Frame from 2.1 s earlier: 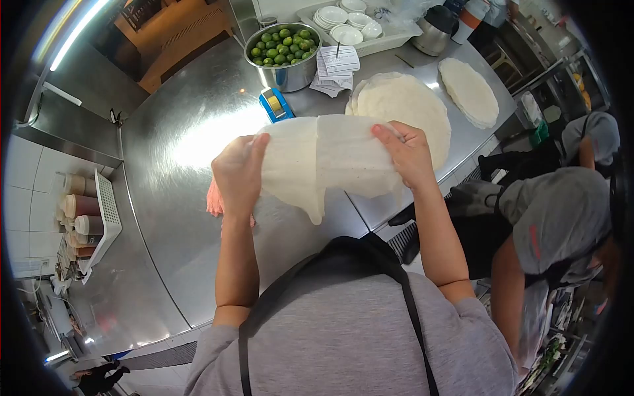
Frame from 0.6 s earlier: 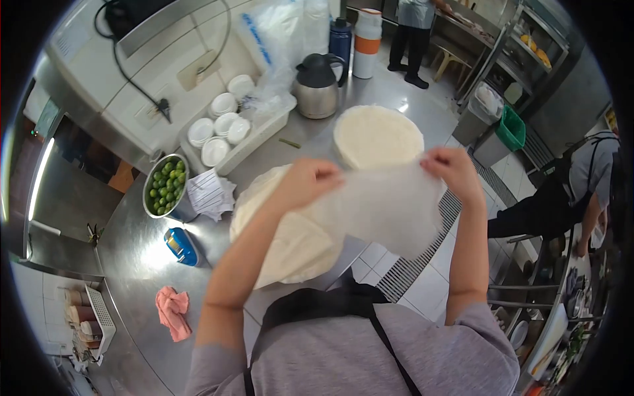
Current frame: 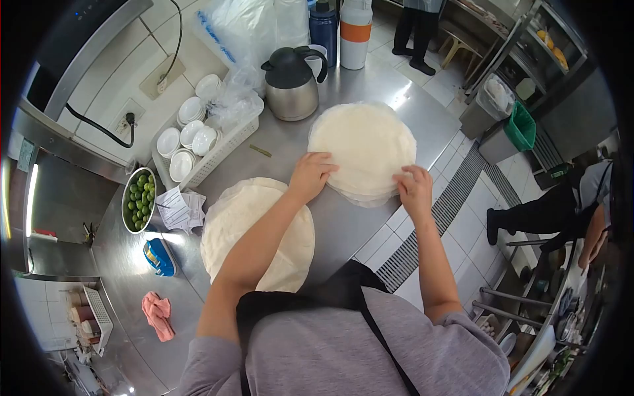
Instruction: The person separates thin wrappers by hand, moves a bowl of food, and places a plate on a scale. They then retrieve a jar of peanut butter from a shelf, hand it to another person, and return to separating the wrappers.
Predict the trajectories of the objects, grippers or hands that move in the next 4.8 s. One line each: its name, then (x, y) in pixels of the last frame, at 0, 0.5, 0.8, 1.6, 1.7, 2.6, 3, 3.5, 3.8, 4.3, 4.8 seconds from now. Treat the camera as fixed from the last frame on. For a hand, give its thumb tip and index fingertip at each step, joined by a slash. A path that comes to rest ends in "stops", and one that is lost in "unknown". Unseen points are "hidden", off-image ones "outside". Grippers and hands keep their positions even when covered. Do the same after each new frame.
thin round wrapper: (363, 148) (351, 155) (351, 155) hidden hidden hidden hidden hidden hidden hidden hidden
thin round wrapper: (272, 249) (272, 249) (263, 263) (366, 156) (380, 164) (361, 147) (361, 147) (361, 147) (361, 147) (361, 147) hidden
thin bunch of stuck-together wrappers: hidden hidden hidden hidden hidden hidden (250, 246) (241, 255) (229, 264) (220, 273) (210, 334)
left hand: (326, 172)/(336, 167) (214, 257)/(213, 251) (220, 279)/(211, 269) (277, 162)/(276, 152) (322, 139)/(319, 131) (265, 180)/(264, 174) (200, 266)/(195, 262) (222, 288)/(224, 284) (218, 286)/(223, 281) (232, 291)/(230, 284) (227, 367)/(226, 361)
right hand: (403, 180)/(399, 175) (303, 228)/(296, 225) (260, 261)/(256, 255) (401, 146)/(409, 114) (419, 130)/(423, 108) (342, 171)/(345, 168) (305, 184)/(306, 177) (246, 291)/(247, 285) (232, 293)/(241, 287) (240, 292)/(245, 295) (221, 373)/(222, 372)

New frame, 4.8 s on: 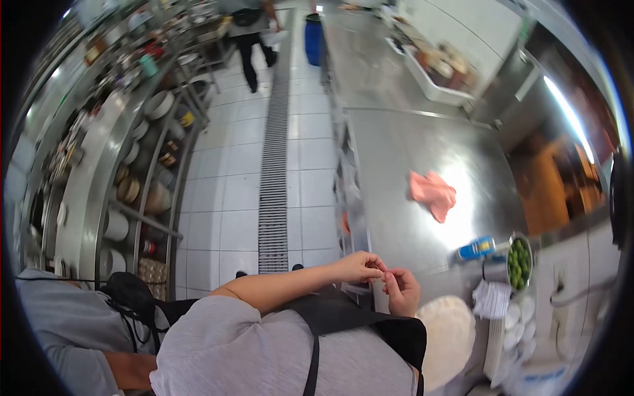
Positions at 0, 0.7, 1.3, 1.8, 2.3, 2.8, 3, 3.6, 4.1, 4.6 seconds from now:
large white bowl: hidden (116, 296) (116, 296) (116, 296) (116, 296) (119, 300) (114, 298) (72, 257) (77, 231) (59, 232)
left hand: (383, 275)/(384, 273) (206, 193)/(209, 192) (225, 256)/(228, 261) (217, 293)/(221, 293) (184, 338)/(187, 339) (204, 311)/(208, 311) (152, 319)/(157, 315) (74, 277)/(75, 280) (76, 254)/(78, 246) (78, 251)/(81, 253)
right hand: (388, 274)/(386, 273) (211, 183)/(213, 185) (204, 151)/(207, 158) (155, 214)/(155, 213) (131, 284)/(126, 284) (127, 292)/(125, 291) (122, 281)/(120, 279) (89, 255)/(87, 253) (81, 227)/(81, 226) (67, 235)/(66, 234)

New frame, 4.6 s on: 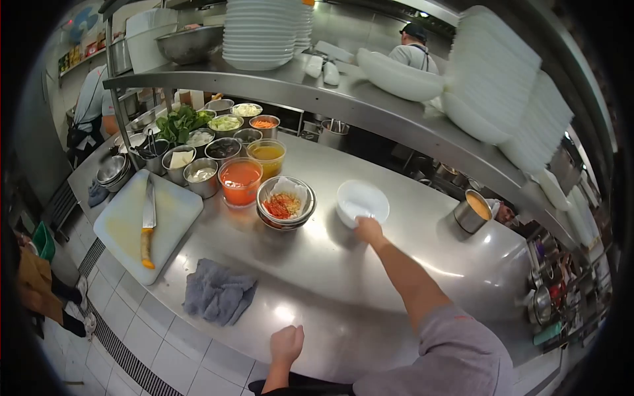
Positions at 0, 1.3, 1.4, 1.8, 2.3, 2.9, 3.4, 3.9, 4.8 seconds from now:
large white bowl: (363, 204) (356, 186) stops
left hand: (301, 327)/(295, 338) outside outside unknown
right hand: (356, 229)/(358, 225) outside outside unknown

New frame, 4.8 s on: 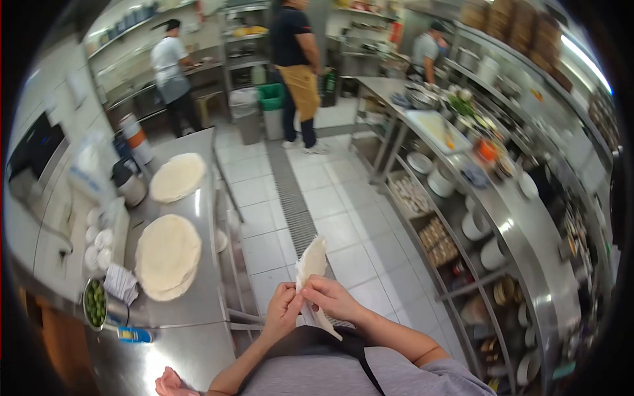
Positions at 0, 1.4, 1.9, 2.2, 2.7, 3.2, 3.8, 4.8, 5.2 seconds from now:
thin round wrapper: hidden (181, 258) (175, 248) (170, 252) (176, 239) (197, 219) (216, 186) (184, 175) (159, 156)
thin bunch of stuck-together wrappers: (315, 277) (181, 275) (177, 270) (177, 268) (174, 268) stops
left hand: (302, 298)/(303, 297) (158, 270)/(156, 276) (168, 276)/(170, 287) (148, 262)/(149, 270) (145, 285)/(152, 292) (147, 285)/(154, 291) (148, 286)/(150, 291) (147, 168)/(147, 167) (151, 174)/(151, 172)
right hand: (303, 291)/(310, 301) (163, 249)/(166, 247) (158, 226)/(165, 225) (148, 246)/(150, 243) (162, 208)/(168, 210) (191, 181)/(196, 188) (219, 148)/(220, 155) (189, 136)/(191, 135) (184, 141)/(180, 141)

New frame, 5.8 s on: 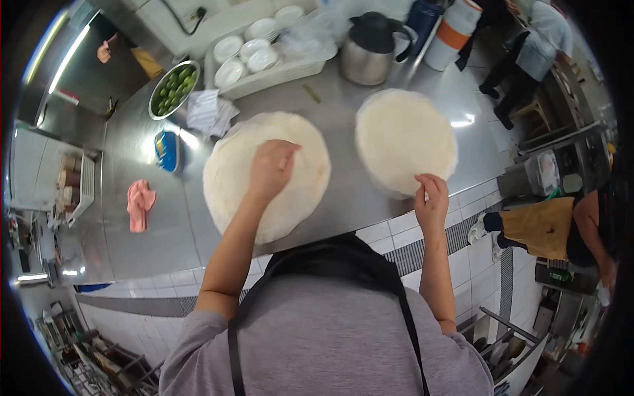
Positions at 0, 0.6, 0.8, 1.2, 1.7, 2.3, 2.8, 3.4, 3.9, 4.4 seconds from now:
thin round wrapper: hidden hidden hidden hidden (223, 190) (226, 191) (226, 194) (228, 197) (264, 201) (225, 216)
thin bunch of stuck-together wrappers: (263, 178) (263, 178) (256, 181) (261, 178) (253, 180) (251, 186) (245, 186) (240, 192) (243, 200) (238, 204)
left hand: (290, 155)/(295, 151) (189, 205)/(195, 196) (199, 211)/(205, 207) (206, 212)/(210, 213) (204, 205)/(207, 205) (199, 200)/(202, 200) (194, 183)/(194, 184) (195, 159)/(192, 168) (189, 189)/(188, 190) (204, 173)/(205, 174)
right hand: (422, 189)/(419, 179) (243, 213)/(248, 204) (203, 221)/(210, 215) (211, 216)/(216, 213) (220, 205)/(227, 207) (227, 184)/(231, 186) (221, 169)/(227, 166) (214, 159)/(226, 159) (291, 181)/(293, 188) (230, 195)/(230, 188)

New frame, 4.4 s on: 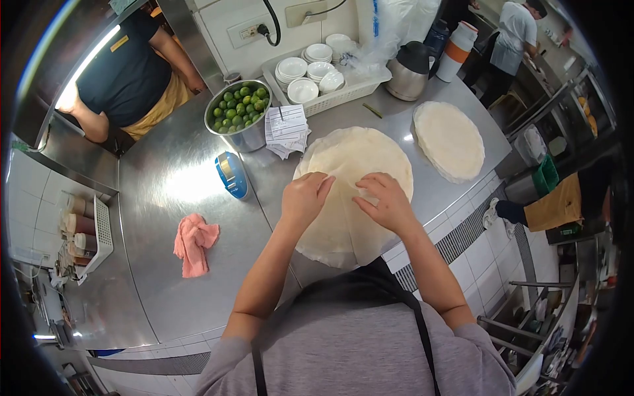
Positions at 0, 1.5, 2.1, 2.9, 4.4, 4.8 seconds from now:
thin round wrapper: (359, 218) (471, 221) (459, 124) (444, 60) (446, 141) (446, 141)
thin bunch of stuck-together wrappers: (332, 218) (317, 210) (316, 209) (320, 210) (313, 218) (357, 183)
left hand: (330, 179)/(326, 180) (264, 185)/(263, 191) (266, 185)/(266, 196) (267, 185)/(267, 196) (259, 212)/(266, 213) (299, 180)/(306, 178)
right hand: (361, 196)/(363, 188) (480, 196)/(473, 200) (494, 113)/(487, 113) (443, 28)/(441, 31) (354, 187)/(359, 179) (417, 154)/(418, 150)

